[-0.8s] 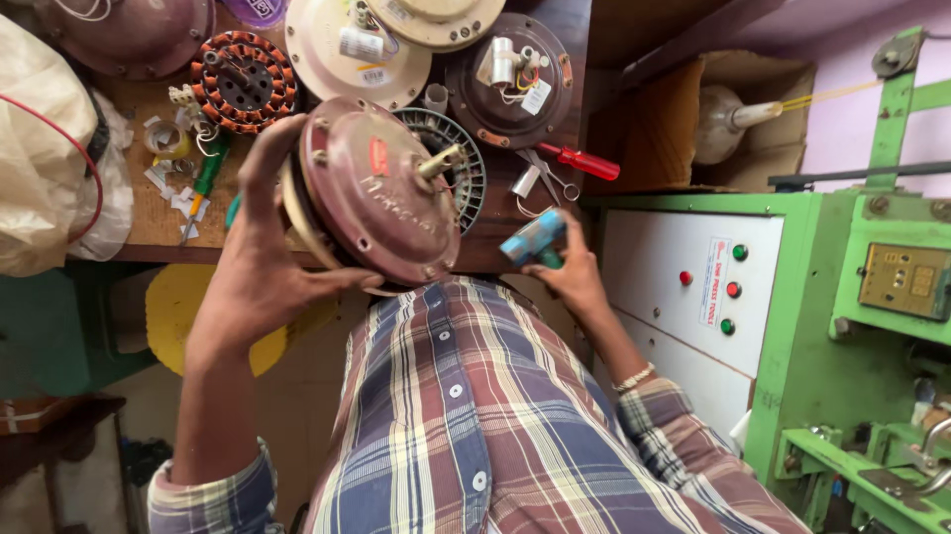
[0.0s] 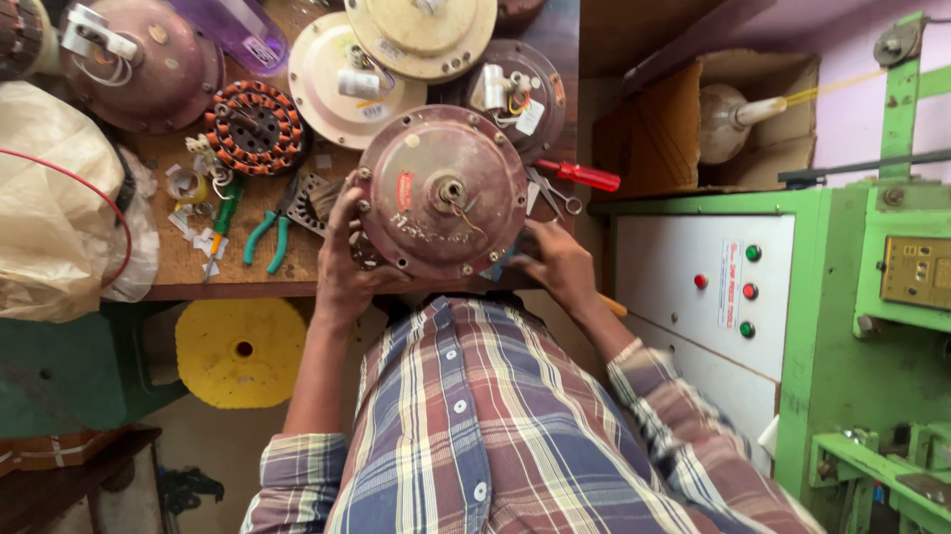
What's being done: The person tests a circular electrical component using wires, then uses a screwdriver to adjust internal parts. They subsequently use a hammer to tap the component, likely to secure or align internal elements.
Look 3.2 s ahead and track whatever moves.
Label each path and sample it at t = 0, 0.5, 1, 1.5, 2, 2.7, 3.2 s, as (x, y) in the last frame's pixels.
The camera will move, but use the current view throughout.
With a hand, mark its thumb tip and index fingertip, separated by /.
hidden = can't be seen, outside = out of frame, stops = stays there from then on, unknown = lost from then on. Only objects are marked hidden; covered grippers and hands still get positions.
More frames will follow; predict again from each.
maroon round fan motor housing: (443, 194) (455, 198) (448, 214) stops
left hand: (410, 277)/(355, 190) (431, 290)/(358, 191) (411, 284)/(341, 189) (452, 240)/(447, 198) (468, 245)/(468, 189) (440, 181)/(465, 174) (444, 221)/(455, 174)
right hand: (514, 265)/(529, 219) (518, 177)/(522, 155) (484, 213)/(499, 197) (480, 206)/(483, 203) (476, 208)/(480, 206) (488, 229)/(497, 214) (501, 229)/(508, 221)

